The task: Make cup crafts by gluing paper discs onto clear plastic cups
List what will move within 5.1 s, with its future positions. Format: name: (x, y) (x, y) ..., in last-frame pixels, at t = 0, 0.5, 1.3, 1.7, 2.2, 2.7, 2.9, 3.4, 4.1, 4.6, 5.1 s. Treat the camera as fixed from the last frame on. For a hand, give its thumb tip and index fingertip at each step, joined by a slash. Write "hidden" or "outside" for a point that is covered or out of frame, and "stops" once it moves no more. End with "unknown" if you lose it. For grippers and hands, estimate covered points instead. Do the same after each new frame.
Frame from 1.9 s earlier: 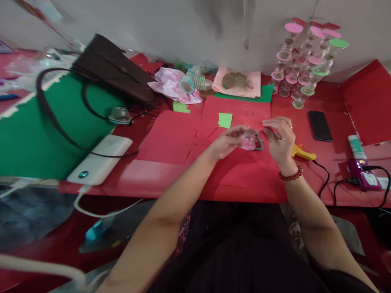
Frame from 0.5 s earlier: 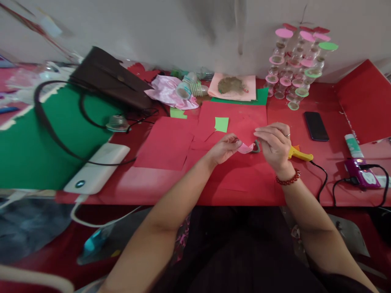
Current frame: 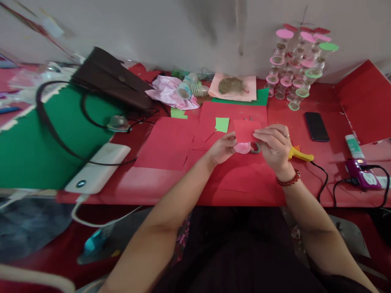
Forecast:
clear plastic cup hourglass with pink disc: (243, 146) (242, 149) (240, 146) (240, 146) (235, 137) (240, 145) (234, 146) (237, 162) stops
small red paper square: (246, 131) (245, 132) (246, 131) (246, 131) (251, 123) (245, 133) (238, 133) (233, 150) stops
left hand: (240, 141)/(244, 134) (238, 139)/(241, 142) (239, 134)/(246, 142) (240, 133)/(245, 139) (234, 127)/(241, 131) (237, 137)/(242, 140) (235, 140)/(238, 138) (225, 119)/(230, 116) (261, 147)/(258, 131) stops
right hand: (257, 136)/(251, 137) (247, 143)/(246, 129) (248, 141)/(242, 124) (248, 141)/(242, 124) (264, 129)/(260, 129) (260, 133)/(251, 129) (256, 137)/(248, 133) (249, 147)/(241, 149) (272, 138)/(264, 139) (268, 138)/(262, 140) (268, 138)/(262, 141)

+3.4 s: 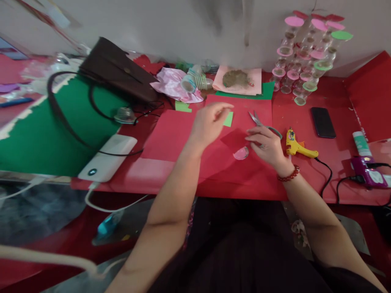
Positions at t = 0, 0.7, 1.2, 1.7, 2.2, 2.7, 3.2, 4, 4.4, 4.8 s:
clear plastic cup hourglass with pink disc: (241, 152) (241, 152) (241, 152) (241, 152) (241, 152) (243, 152) (250, 128) (248, 129) (245, 136) (246, 138)
small red paper square: (237, 141) (237, 141) (237, 141) (237, 141) (237, 141) (237, 139) (252, 112) (254, 117) (248, 122) (248, 124)
left hand: (229, 112)/(234, 110) (265, 142)/(262, 126) (265, 143)/(262, 128) (267, 144)/(262, 127) (210, 126)/(212, 119) (244, 150)/(239, 142) (254, 130)/(253, 128) (241, 120)/(242, 113) (242, 122)/(240, 120) (241, 123)/(243, 126)
right hand: (252, 141)/(244, 143) (276, 133)/(268, 134) (273, 133)/(266, 134) (273, 133)/(266, 135) (272, 121)/(270, 127) (258, 130)/(251, 129) (259, 132)/(265, 110) (259, 125)/(258, 121) (255, 130)/(253, 125) (258, 131)/(253, 128)

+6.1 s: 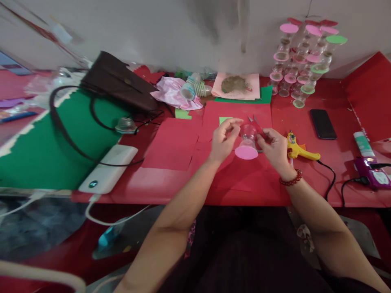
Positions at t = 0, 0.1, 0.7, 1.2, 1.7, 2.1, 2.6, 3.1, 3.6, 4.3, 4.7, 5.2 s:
clear plastic cup hourglass with pink disc: (247, 142) (250, 140) (247, 130) (243, 129) (234, 121) (224, 113) (220, 109) (230, 114) (229, 113) stops
small red paper square: (250, 130) (251, 128) (247, 141) (245, 141) (238, 131) (231, 122) (229, 117) (238, 120) stops
scissors with grey-green handles: (257, 129) (257, 129) (257, 129) (257, 129) (257, 129) (257, 129) (247, 127) (244, 123) (244, 125) (248, 128) (248, 131) (247, 132)
left hand: (241, 124)/(242, 124) (236, 121)/(243, 121) (230, 115)/(246, 129) (235, 122)/(240, 125) (225, 115)/(230, 114) (217, 110)/(220, 108) (211, 108)/(216, 107) (220, 111)/(225, 110) (218, 110)/(225, 111) (213, 108)/(224, 110) stops
right hand: (257, 136)/(258, 138) (258, 135)/(260, 137) (252, 136)/(259, 135) (255, 136)/(256, 135) (260, 143)/(264, 135) (260, 139)/(264, 129) (252, 139)/(251, 138) (251, 137)/(252, 139) (249, 138)/(250, 138) (247, 141)/(249, 139) (246, 141)/(247, 140) (244, 144)/(247, 142)

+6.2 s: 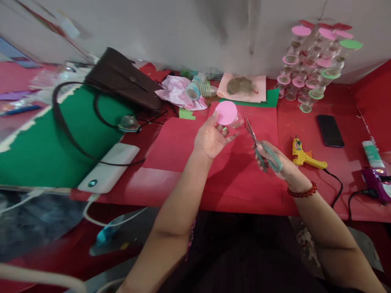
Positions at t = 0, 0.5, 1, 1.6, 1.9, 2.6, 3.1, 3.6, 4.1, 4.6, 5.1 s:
clear plastic cup hourglass with pink disc: (229, 116) (225, 115) (232, 119) (238, 124) (237, 124) (235, 124) (235, 123) (234, 123) (234, 127) stops
small red paper square: (239, 121) (241, 123) (242, 126) (247, 131) (247, 130) (245, 129) stops
scissors with grey-green handles: (257, 143) (267, 137) (259, 142) (261, 140) (260, 140) (259, 141) (259, 142) (265, 140) (262, 142) stops
left hand: (215, 110)/(222, 109) (215, 111)/(215, 108) (216, 111)/(225, 110) (224, 113)/(232, 111) (222, 114)/(231, 112) (228, 121)/(229, 111) (227, 120)/(229, 111) (226, 119)/(231, 112) (226, 121)/(233, 112) (227, 121)/(234, 113) (225, 118)/(231, 113)
right hand: (256, 144)/(256, 152) (262, 139)/(262, 145) (259, 143)/(258, 150) (258, 142)/(259, 147) (257, 144)/(258, 146) (257, 145)/(257, 149) (256, 145)/(256, 149) (257, 143)/(260, 145) (258, 145)/(258, 148) (256, 146)/(257, 146) (253, 150)/(256, 146)

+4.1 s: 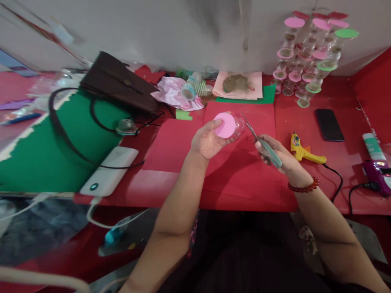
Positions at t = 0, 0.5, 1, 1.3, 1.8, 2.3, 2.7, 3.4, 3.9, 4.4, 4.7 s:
left hand: (220, 119)/(228, 110) (222, 120)/(229, 111) (220, 117)/(226, 111) (218, 116)/(224, 110) (217, 117)/(220, 107) (212, 114)/(219, 108) (222, 119)/(226, 112) (221, 121)/(226, 113) (221, 128)/(225, 108) (218, 120)/(223, 107) (216, 117)/(221, 109)

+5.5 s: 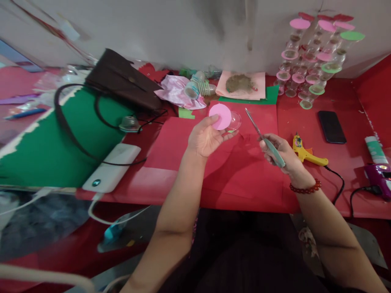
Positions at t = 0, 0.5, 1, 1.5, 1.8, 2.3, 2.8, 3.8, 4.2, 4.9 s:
clear plastic cup hourglass with pink disc: (225, 119) (232, 124) (232, 125) (230, 123) (230, 122) (228, 121) (229, 122) (231, 125) (229, 125) (226, 124)
small red paper square: (235, 122) (242, 126) (243, 127) (241, 125) (241, 125) (239, 123) (240, 123) (242, 127) (240, 126) (236, 126)
left hand: (217, 115)/(222, 107) (224, 120)/(231, 109) (226, 120)/(232, 113) (225, 119)/(228, 112) (223, 119)/(227, 113) (220, 118)/(226, 111) (222, 117)/(226, 111) (226, 121)/(230, 113) (224, 120)/(228, 113) (220, 117)/(224, 105)
right hand: (257, 141)/(259, 143) (257, 144)/(258, 145) (256, 145)/(259, 144) (255, 146)/(256, 144) (255, 145)/(256, 144) (253, 148)/(255, 144) (256, 146)/(259, 145) (255, 148)/(258, 144) stops

